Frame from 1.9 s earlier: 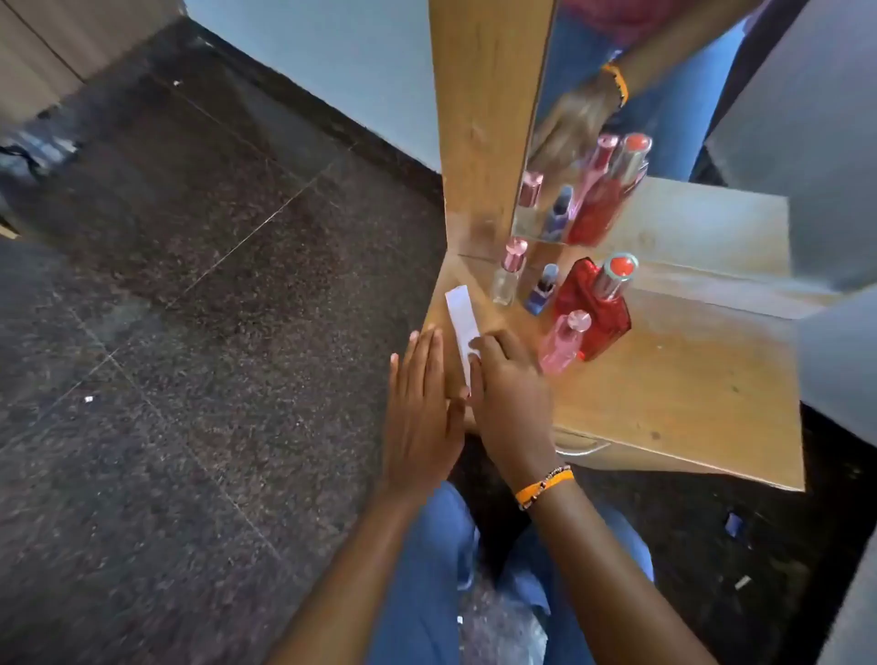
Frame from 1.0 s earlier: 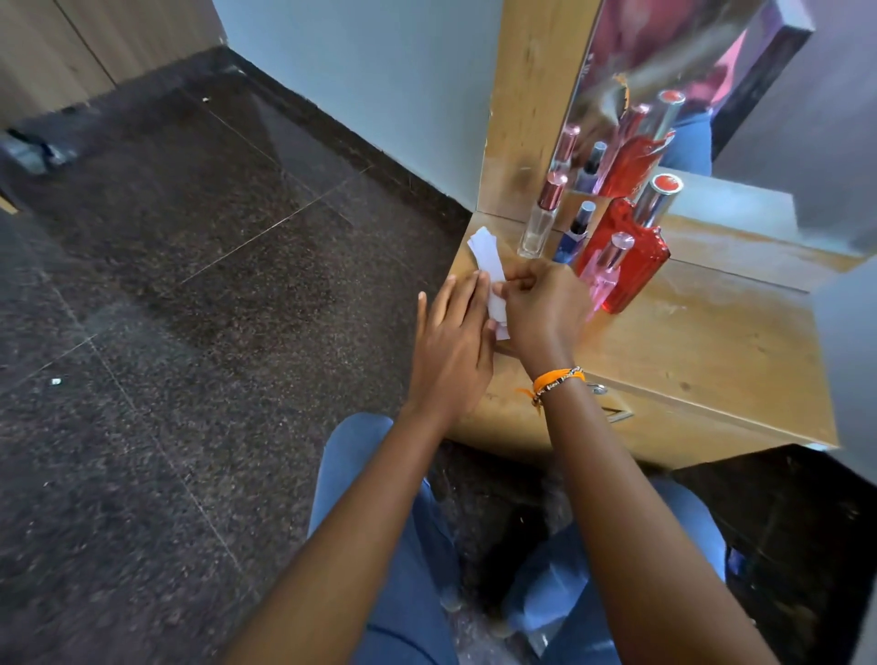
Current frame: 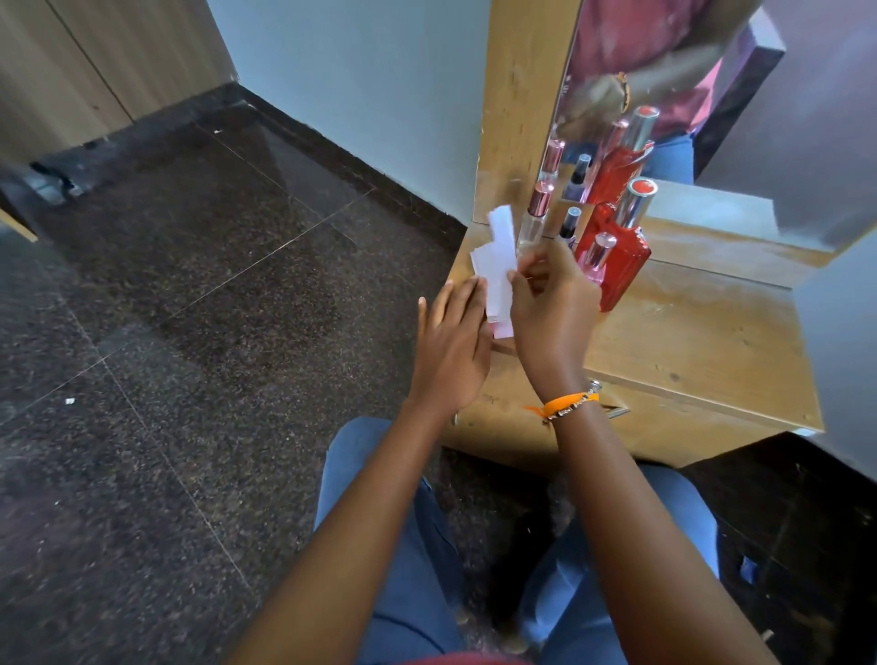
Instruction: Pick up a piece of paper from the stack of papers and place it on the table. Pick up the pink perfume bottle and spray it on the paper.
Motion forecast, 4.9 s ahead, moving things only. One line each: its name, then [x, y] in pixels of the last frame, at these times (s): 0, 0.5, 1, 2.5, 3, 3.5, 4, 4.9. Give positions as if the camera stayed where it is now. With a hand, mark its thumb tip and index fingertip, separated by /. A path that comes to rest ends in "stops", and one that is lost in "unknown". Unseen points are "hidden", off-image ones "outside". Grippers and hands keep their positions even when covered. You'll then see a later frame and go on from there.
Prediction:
white paper strip: [506, 261] [513, 271] [507, 289] [654, 315] [664, 325] [725, 363] stops
pink perfume bottle: [591, 269] [591, 269] [591, 269] [591, 269] [591, 269] [587, 282] [629, 311] [649, 321]
pink metallic bottle cap: [602, 248] [602, 248] [602, 248] [602, 248] [602, 248] [595, 253] [663, 266] hidden
left hand: [484, 318]/[479, 278] [479, 278]/[499, 276] [501, 275]/[498, 281] [571, 296]/[580, 304] [609, 304]/[573, 256] [598, 293]/[578, 256] [634, 312]/[628, 277] [632, 312]/[650, 283]
right hand: [520, 271]/[523, 268] [514, 275]/[525, 267] [502, 293]/[517, 283] [624, 325]/[638, 319] [623, 342]/[632, 327] [640, 279]/[641, 272] [636, 271]/[640, 250] [644, 340]/[679, 288]

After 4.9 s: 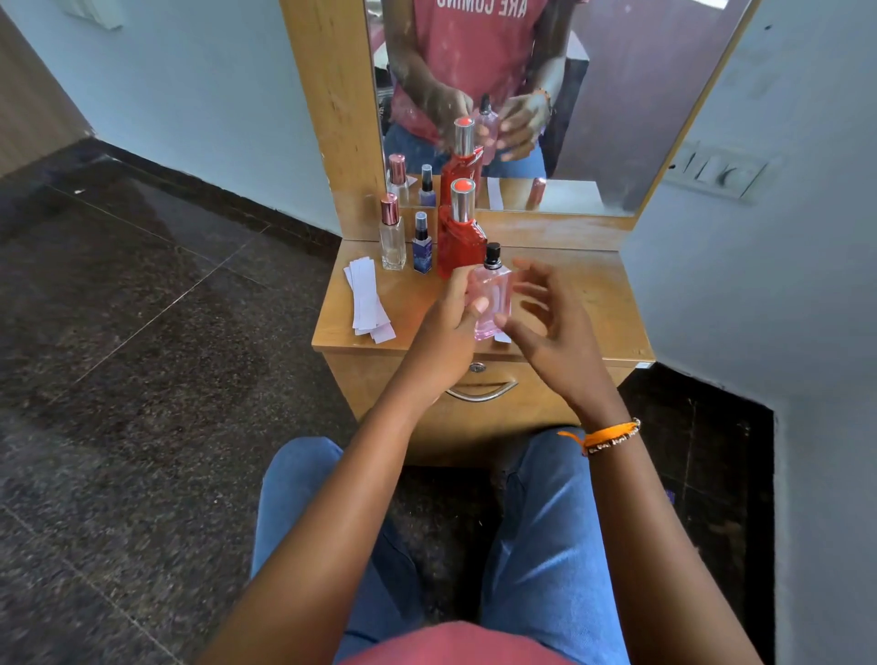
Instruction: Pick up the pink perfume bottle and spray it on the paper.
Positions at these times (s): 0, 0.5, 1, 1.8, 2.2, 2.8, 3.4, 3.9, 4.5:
white paper strip: [503, 336] [503, 336] [502, 313] [495, 344] [496, 343] [489, 344] stops
pink perfume bottle: [491, 299] [536, 298] [543, 297] [548, 312] [555, 325] [541, 338] [557, 339] [564, 337] [530, 341]
left hand: [479, 295]/[491, 267] [489, 309]/[500, 282] [497, 319]/[483, 295] [491, 316]/[486, 310] [490, 303]/[496, 284] [489, 296]/[490, 270] [492, 299]/[492, 277] [487, 297]/[487, 276] [491, 308]/[477, 265]
right hand: [493, 316]/[508, 266] [512, 312]/[539, 280] [518, 309]/[547, 280] [543, 300]/[553, 235] [552, 295]/[521, 268] [520, 320]/[535, 262] [565, 309]/[528, 294] [573, 306]/[532, 289] [517, 300]/[499, 281]

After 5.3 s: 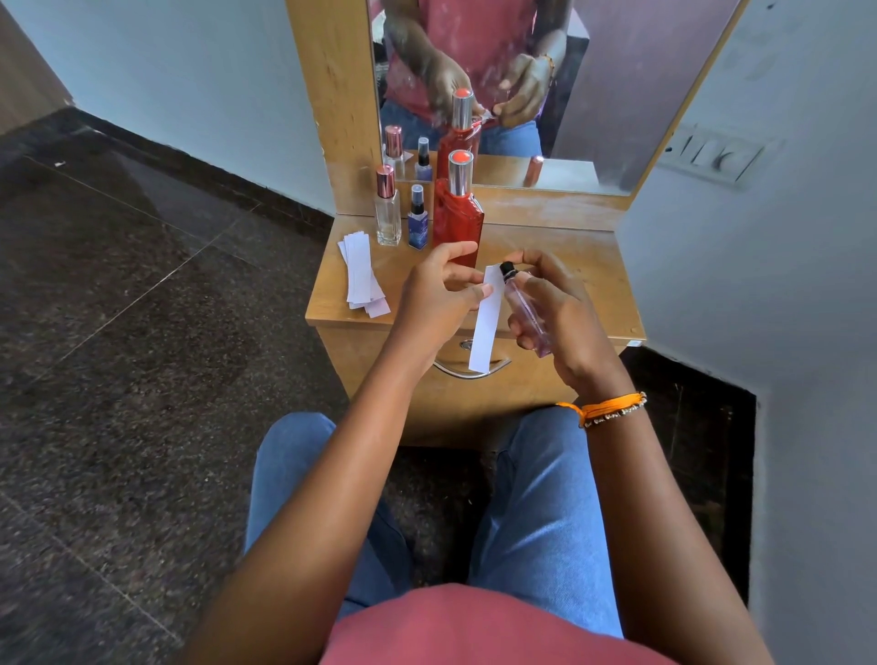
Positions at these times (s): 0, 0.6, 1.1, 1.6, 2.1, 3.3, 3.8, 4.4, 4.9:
white paper strip: [486, 319] [500, 313] [498, 303] stops
pink perfume bottle: [529, 317] [552, 318] [546, 319] [548, 308] [503, 304] [500, 298] [528, 239] [510, 244] [511, 240]
pink metallic bottle cap: hidden hidden hidden hidden [554, 288] [515, 248] [549, 201] [518, 207] [519, 206]
left hand: [489, 285]/[472, 241] [496, 288]/[503, 282] [498, 306]/[498, 278] [523, 295]/[533, 296] [499, 310]/[501, 290] [497, 295]/[501, 269] [502, 315]/[502, 287] [509, 318]/[505, 290] [362, 320]/[371, 298]
right hand: [520, 276]/[502, 263] [549, 278]/[539, 257] [543, 282]/[533, 259] [549, 273]/[554, 247] [568, 290]/[558, 254] [516, 248]/[526, 220] [533, 250]/[533, 228] [520, 251]/[518, 228] [421, 277]/[418, 279]

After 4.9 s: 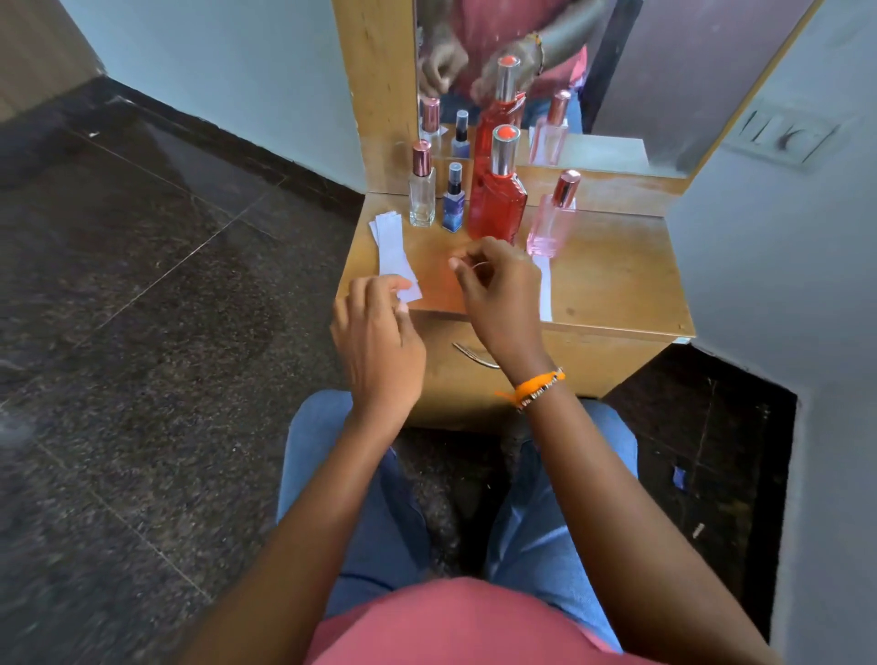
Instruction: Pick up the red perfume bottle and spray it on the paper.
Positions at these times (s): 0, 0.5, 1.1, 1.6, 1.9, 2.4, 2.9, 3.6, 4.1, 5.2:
white paper strip: [393, 252] [385, 244] [416, 264] [580, 287] [582, 283] [589, 301] [589, 301] [589, 301] [589, 301] hidden
red perfume bottle: [497, 207] [497, 207] [497, 207] [497, 207] [497, 207] [499, 210] [510, 268] [517, 264] [518, 278] [610, 312]
silver cap with red top: [504, 148] [504, 148] [504, 148] [504, 148] [504, 148] [506, 149] [532, 194] [558, 161] [610, 189] hidden
left hand: [394, 306]/[405, 283] [380, 299]/[379, 257] [387, 281]/[385, 243] [503, 276]/[504, 245] [497, 278]/[505, 253] [459, 271]/[480, 243] [513, 247]/[508, 228] [539, 243]/[523, 230] [522, 256]/[519, 234] [548, 252]/[560, 253]
right hand: [457, 262]/[454, 264] [388, 252]/[403, 245] [432, 270]/[445, 261] [573, 286]/[579, 279] [575, 276]/[580, 272] [501, 208]/[521, 192] [529, 266]/[537, 226] [545, 144]/[558, 135] [609, 190]/[639, 144] [607, 283]/[642, 215]

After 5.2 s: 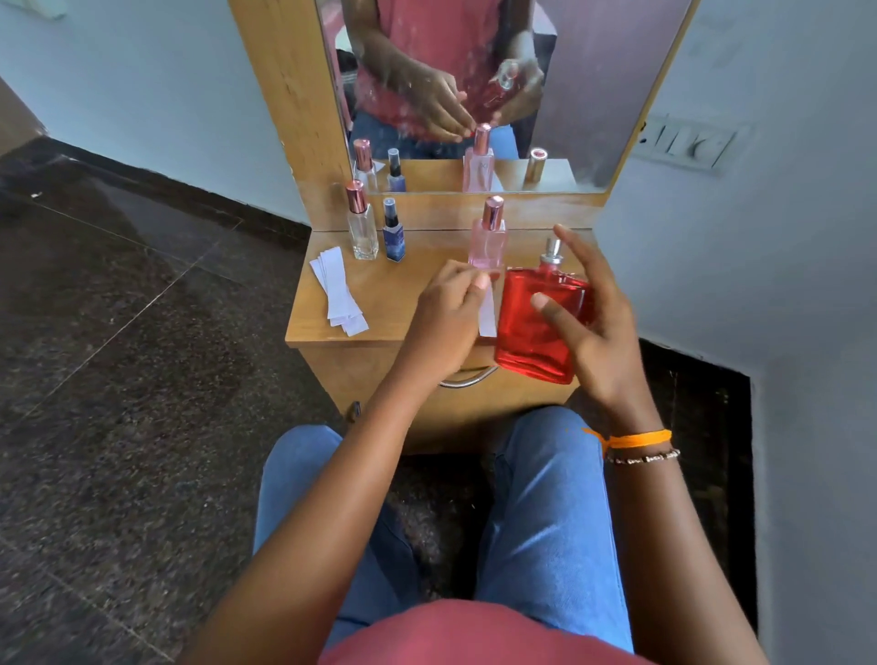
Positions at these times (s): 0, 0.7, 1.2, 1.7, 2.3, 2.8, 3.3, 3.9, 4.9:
white paper strip: hidden [534, 312] [535, 312] [530, 350] [508, 318] [473, 325] [477, 328] [476, 339] [534, 304]
red perfume bottle: [541, 324] [577, 324] [580, 333] [571, 336] [546, 347] [527, 319] [513, 302] [513, 306] [573, 316]
left hand: [480, 273]/[493, 273] [509, 317]/[511, 309] [503, 322]/[509, 291] [512, 304]/[518, 301] [488, 288]/[478, 283] [464, 283]/[477, 251] [479, 280]/[466, 251] [484, 295]/[470, 265] [503, 300]/[521, 294]
right hand: [534, 297]/[556, 232] [573, 295]/[586, 232] [574, 305]/[583, 243] [566, 309]/[576, 246] [545, 308]/[546, 257] [498, 312]/[515, 246] [498, 303]/[494, 248] [510, 305]/[495, 255] [549, 293]/[577, 242]

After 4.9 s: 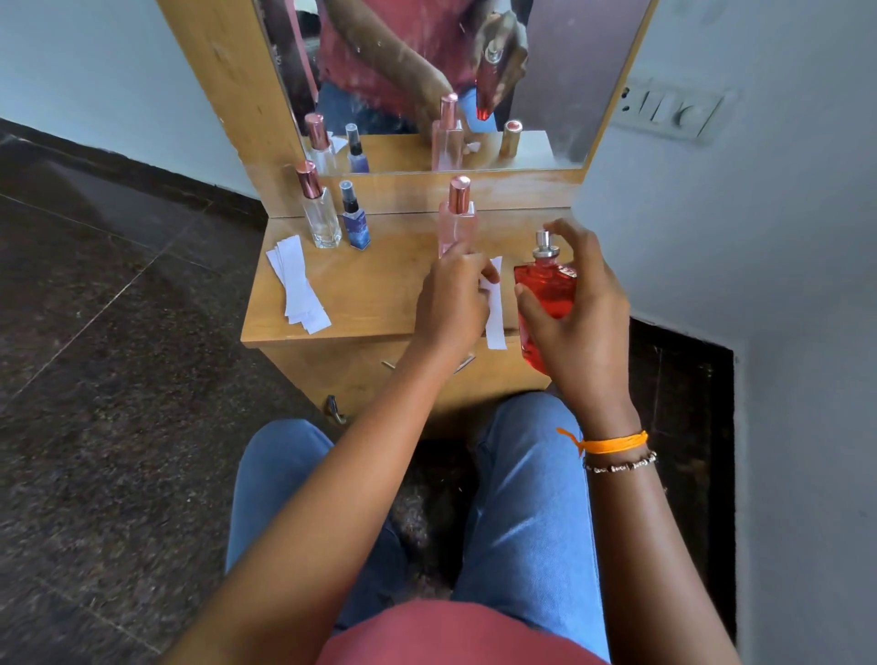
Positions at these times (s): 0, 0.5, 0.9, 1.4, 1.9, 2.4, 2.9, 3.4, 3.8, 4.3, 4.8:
white paper strip: [495, 303] [501, 291] [502, 279] [492, 283] [478, 289] [462, 296] stops
red perfume bottle: [545, 308] [549, 310] [547, 313] [515, 303] [497, 305] [497, 313] [487, 307] [496, 301] [558, 240] [508, 216] [501, 214]
silver cap with red top: hidden hidden hidden hidden [565, 246] [535, 227] [523, 238] [521, 224] [602, 170] [528, 151] [516, 157]
left hand: [475, 289]/[494, 282] [500, 298]/[488, 272] [489, 272]/[492, 253] [512, 304]/[500, 262] [494, 304]/[487, 264] [490, 308]/[484, 266] [485, 305]/[480, 258] [492, 295]/[486, 257] [463, 288]/[474, 275] [453, 295]/[469, 292] [433, 299]/[453, 293]
right hand: [519, 284]/[548, 226] [528, 290]/[557, 227] [524, 289]/[554, 230] [586, 245]/[560, 222] [556, 256]/[556, 229] [532, 240]/[526, 192] [516, 256]/[515, 211] [505, 295]/[516, 255] [557, 236]/[582, 214] [493, 198]/[521, 194] [488, 209]/[535, 195]

